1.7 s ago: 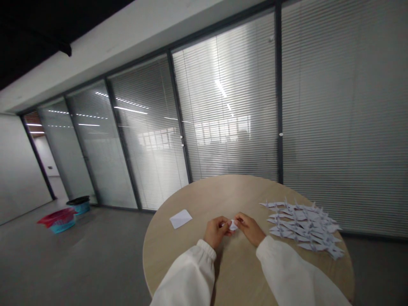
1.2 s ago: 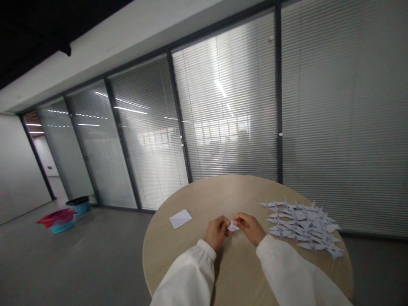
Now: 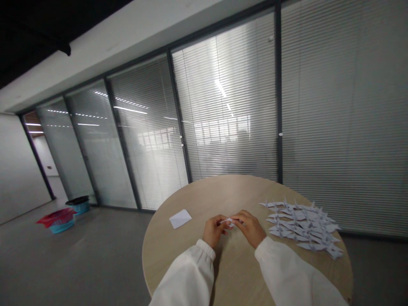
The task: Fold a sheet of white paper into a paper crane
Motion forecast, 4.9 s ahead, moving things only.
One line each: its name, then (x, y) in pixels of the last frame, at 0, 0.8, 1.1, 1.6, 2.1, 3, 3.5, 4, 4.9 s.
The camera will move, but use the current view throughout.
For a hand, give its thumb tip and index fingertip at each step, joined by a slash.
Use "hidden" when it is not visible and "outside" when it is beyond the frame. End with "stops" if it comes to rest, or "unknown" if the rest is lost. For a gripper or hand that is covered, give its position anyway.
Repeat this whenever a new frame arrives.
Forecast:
left hand: (231, 221)/(232, 223) (230, 221)/(232, 221) (229, 220)/(232, 220) (228, 221)/(231, 221) (228, 219)/(229, 221) (228, 221)/(230, 224) (236, 235)/(236, 216) (230, 225)/(234, 220) (230, 223)/(231, 223)

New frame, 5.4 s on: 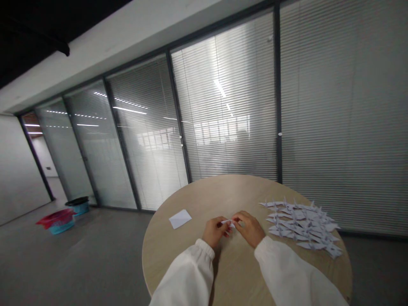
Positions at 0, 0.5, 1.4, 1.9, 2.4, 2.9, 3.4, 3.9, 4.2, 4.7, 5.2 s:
left hand: (231, 222)/(232, 226) (228, 217)/(230, 224) (228, 219)/(229, 217) (227, 219)/(230, 220) (229, 219)/(231, 224) (229, 218)/(230, 224) (228, 217)/(229, 224) (227, 217)/(227, 224) (227, 217)/(228, 224) (231, 224)/(228, 215) (231, 224)/(227, 216)

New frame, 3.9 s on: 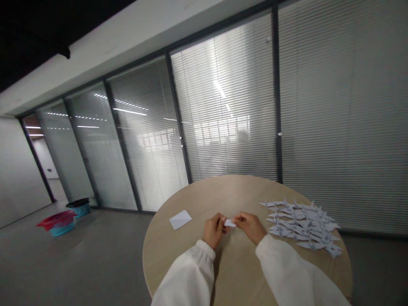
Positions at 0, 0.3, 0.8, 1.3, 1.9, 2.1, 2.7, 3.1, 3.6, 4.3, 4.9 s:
left hand: (227, 217)/(228, 225) (227, 217)/(228, 224) (231, 225)/(228, 216) (231, 225)/(227, 217) (232, 226)/(229, 217) (232, 224)/(229, 217) (230, 221)/(227, 216) (229, 225)/(229, 216) (230, 229)/(230, 217) (230, 223)/(230, 220) (231, 224)/(232, 216)

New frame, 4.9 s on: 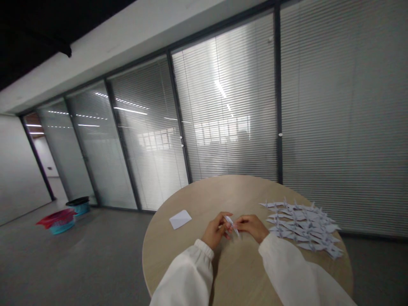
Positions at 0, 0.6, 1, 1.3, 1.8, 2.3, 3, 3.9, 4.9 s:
left hand: (231, 224)/(232, 216) (230, 223)/(228, 220) (229, 222)/(229, 219) (228, 221)/(228, 218) (228, 221)/(228, 220) (229, 221)/(229, 221) (229, 222)/(228, 224) (233, 229)/(228, 215) (232, 227)/(228, 217)

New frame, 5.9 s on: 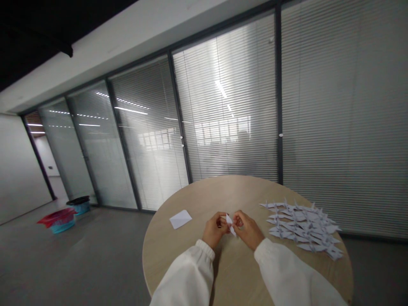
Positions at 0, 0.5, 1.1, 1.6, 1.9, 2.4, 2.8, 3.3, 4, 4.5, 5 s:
partly folded white paper crane: (230, 224) (229, 221) (229, 221) (228, 219) (228, 220) (225, 219) (223, 216) (223, 219) (227, 221) (228, 224) (229, 229)
left hand: (230, 226)/(229, 217) (231, 224)/(227, 217) (231, 224)/(227, 218) (230, 223)/(226, 216) (231, 223)/(227, 217) (229, 224)/(226, 215) (224, 217)/(220, 211) (225, 219)/(221, 216) (228, 222)/(229, 219) (229, 222)/(225, 211) (233, 225)/(229, 223)
right hand: (235, 225)/(233, 222) (235, 223)/(233, 222) (233, 223)/(232, 222) (232, 223)/(231, 222) (234, 221)/(233, 223) (233, 223)/(231, 226) (232, 225)/(225, 219) (232, 223)/(228, 219) (231, 222)/(232, 223) (229, 228)/(232, 223) (227, 232)/(229, 233)

